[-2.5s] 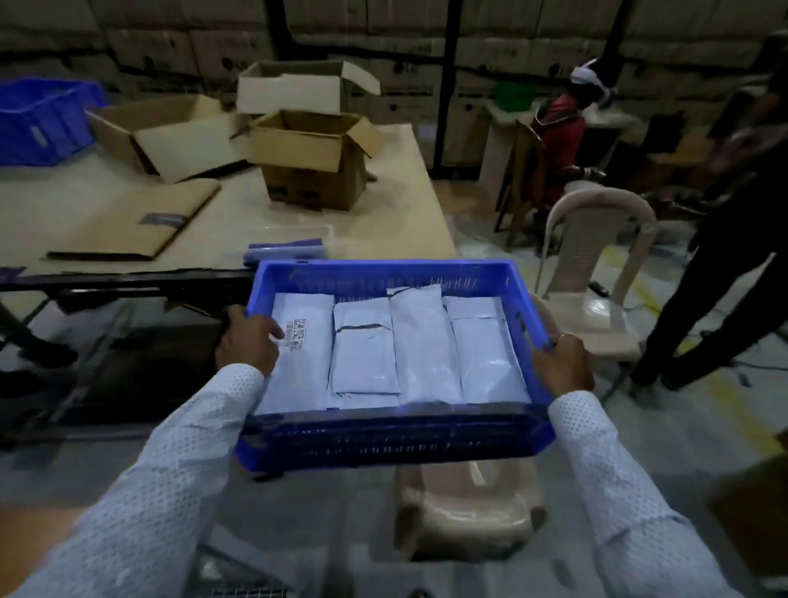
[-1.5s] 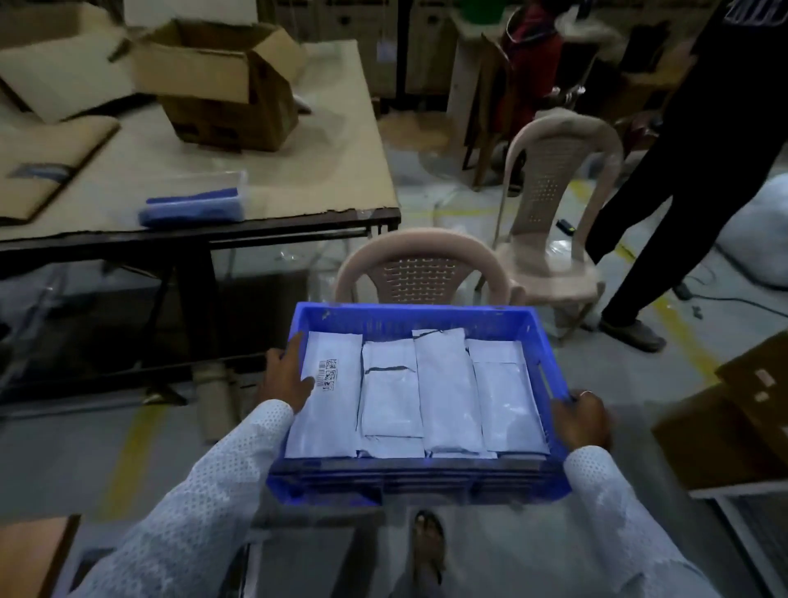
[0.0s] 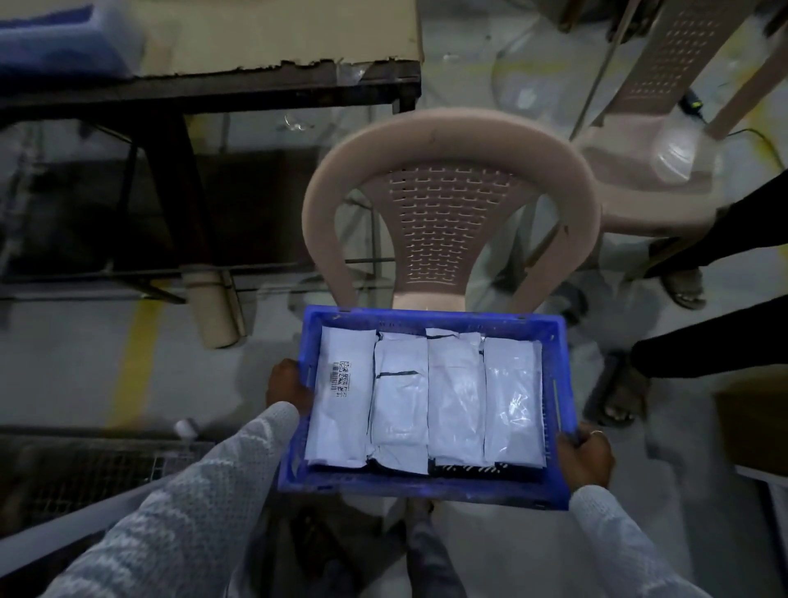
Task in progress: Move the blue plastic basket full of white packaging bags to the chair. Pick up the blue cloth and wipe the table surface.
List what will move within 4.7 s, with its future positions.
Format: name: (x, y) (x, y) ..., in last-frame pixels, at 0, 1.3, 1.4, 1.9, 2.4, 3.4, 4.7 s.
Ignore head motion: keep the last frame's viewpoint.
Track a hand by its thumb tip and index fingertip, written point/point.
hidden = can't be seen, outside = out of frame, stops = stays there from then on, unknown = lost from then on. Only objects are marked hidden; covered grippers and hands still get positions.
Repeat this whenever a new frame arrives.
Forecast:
blue plastic basket of white packaging bags: (426, 404) (387, 465) (387, 465) (387, 465) (387, 465) (387, 465) hidden
blue cloth: (52, 44) (52, 44) (52, 44) (52, 44) (57, 58) outside outside
left hand: (304, 386)/(296, 375) (114, 479)/(95, 424) (43, 487)/(25, 428) outside outside outside outside
right hand: (562, 439)/(567, 437) (291, 462)/(301, 423) (236, 460)/(249, 417) outside outside outside outside

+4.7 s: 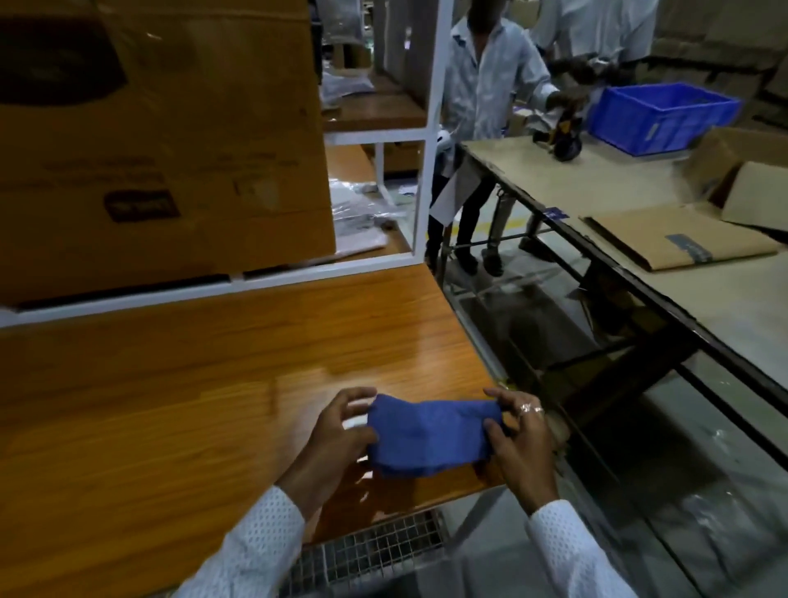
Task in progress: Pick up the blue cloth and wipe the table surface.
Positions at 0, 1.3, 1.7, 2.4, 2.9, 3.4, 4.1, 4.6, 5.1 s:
blue cloth: (432, 434) (438, 450) (417, 403) (443, 438) (454, 438) (462, 444) (474, 424) (474, 416) (462, 403)
left hand: (377, 438)/(378, 394) (409, 450)/(410, 403) (414, 395)/(414, 342) (399, 446)/(403, 397) (380, 421)/(378, 401) (369, 421)/(349, 388) (365, 419)/(349, 387) stops
right hand: (490, 425)/(487, 391) (475, 423)/(481, 392) (498, 382)/(445, 410) (475, 407)/(470, 390) (468, 412)/(486, 385) (420, 441)/(428, 400) (432, 419)/(440, 382) (432, 414)/(439, 377) (420, 401)/(428, 366)

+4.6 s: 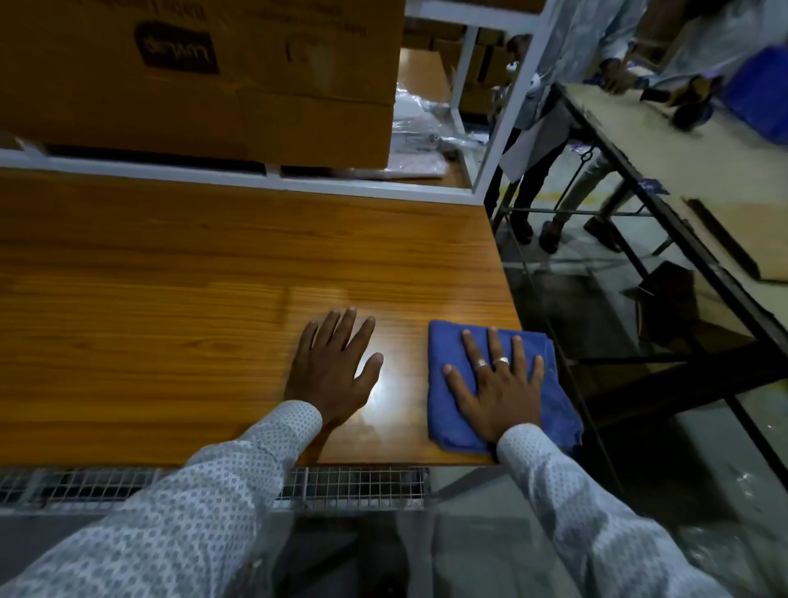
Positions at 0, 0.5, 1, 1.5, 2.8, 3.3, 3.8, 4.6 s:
blue cloth: (497, 386) (487, 368) (492, 360) (480, 337) (432, 271) (438, 246) (427, 239) (426, 237)
left hand: (377, 355)/(367, 316) (375, 354)/(367, 316) (375, 352)/(354, 311) (374, 338)/(352, 301) (356, 276)/(336, 244) (356, 275)/(338, 245) (321, 244)/(304, 216) (320, 244)/(304, 218)
right hand: (451, 371)/(470, 333) (442, 353)/(461, 318) (447, 345)/(465, 312) (436, 322)/(453, 291) (396, 264)/(404, 237) (402, 238)/(412, 216) (391, 230)/(403, 209) (391, 226)/(410, 209)

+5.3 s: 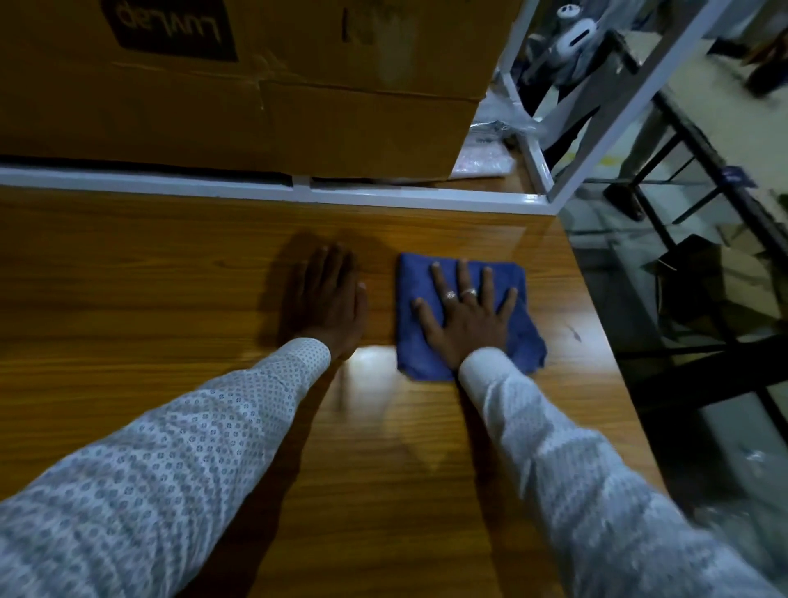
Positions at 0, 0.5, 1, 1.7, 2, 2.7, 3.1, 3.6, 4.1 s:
blue cloth: (465, 317) (457, 363) (466, 402) (519, 505) (461, 515) (476, 500) (459, 488) (465, 419) (440, 354)
left hand: (359, 284)/(349, 250) (360, 285)/(350, 253) (361, 291)/(351, 260) (337, 411)/(310, 354) (334, 406)/(310, 353) (324, 398)/(310, 352) (313, 395)/(308, 352) (312, 396)/(304, 350) (275, 338)/(259, 299)
right hand: (420, 304)/(438, 266) (408, 346)/(430, 302) (415, 383)/(439, 337) (469, 499)/(476, 430) (405, 511)/(418, 438) (420, 489)/(437, 419) (402, 479)/(420, 411) (407, 406)/(431, 351) (389, 337)/(418, 295)

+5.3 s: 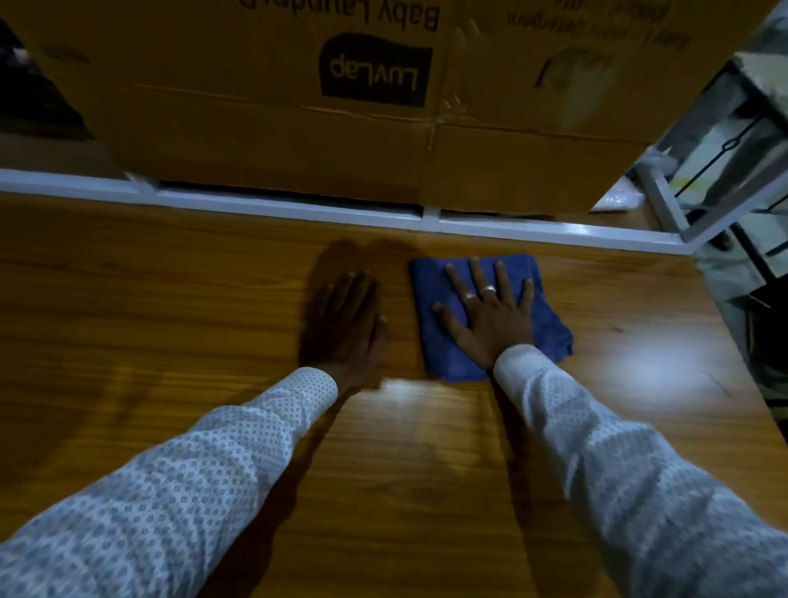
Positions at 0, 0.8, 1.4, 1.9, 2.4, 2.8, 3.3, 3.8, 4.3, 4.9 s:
blue cloth: (485, 317) (477, 303) (473, 351) (486, 412) (484, 463) (454, 474) (448, 539) (444, 573) outside (431, 597)
left hand: (381, 317)/(374, 282) (377, 319)/(373, 281) (373, 320)/(370, 286) (324, 420)/(316, 365) (323, 414)/(317, 362) (322, 416)/(317, 363) (321, 414)/(316, 362) (321, 413)/(316, 362) (318, 411)/(317, 363) (313, 408)/(314, 361)
right hand: (440, 306)/(455, 266) (428, 292)/(448, 258) (425, 340)/(443, 297) (433, 399)/(452, 347) (427, 451)/(450, 389) (395, 463)/(420, 400) (385, 525)/(413, 450) (378, 557)/(408, 476) (352, 597)/(384, 511) (363, 571)/(402, 492)

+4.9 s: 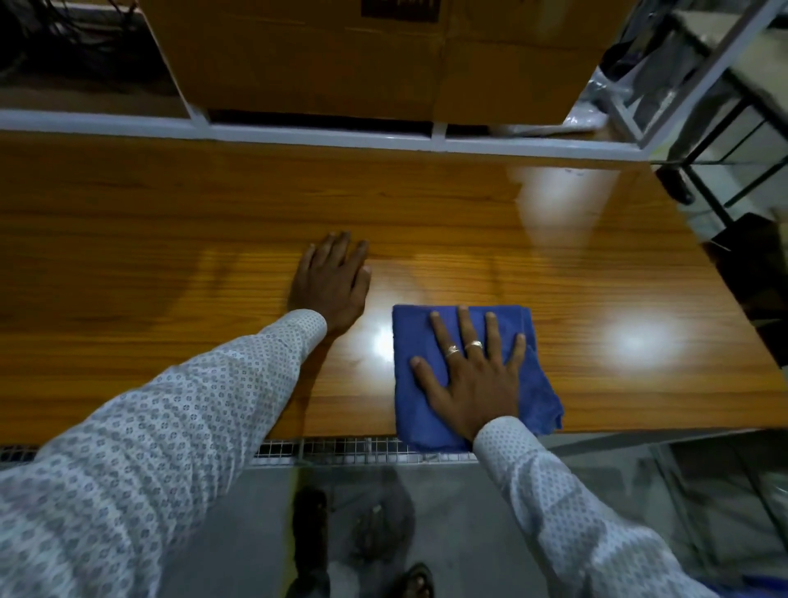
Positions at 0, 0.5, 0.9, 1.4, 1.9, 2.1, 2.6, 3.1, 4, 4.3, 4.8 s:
blue cloth: (470, 375) (447, 361) (399, 369) (365, 359) (363, 358) (395, 333) (394, 300) (393, 271) (390, 251) (357, 230) (346, 212)
left hand: (365, 266)/(360, 239) (297, 267)/(291, 236) (250, 271)/(242, 241) (250, 270)/(241, 243) (249, 270)/(242, 242) (249, 270)/(242, 240) (249, 270)/(243, 241) (249, 270)/(242, 241) (250, 268)/(240, 245) (266, 209)/(258, 186) (268, 200)/(266, 177)
right hand: (419, 360)/(440, 315) (396, 346)/(420, 303) (348, 359)/(371, 313) (315, 348)/(341, 303) (310, 347)/(337, 300) (343, 319)/(373, 279) (342, 287)/(373, 252) (346, 257)/(375, 227) (347, 243)/(369, 213) (316, 220)/(336, 192) (306, 204)/(322, 177)

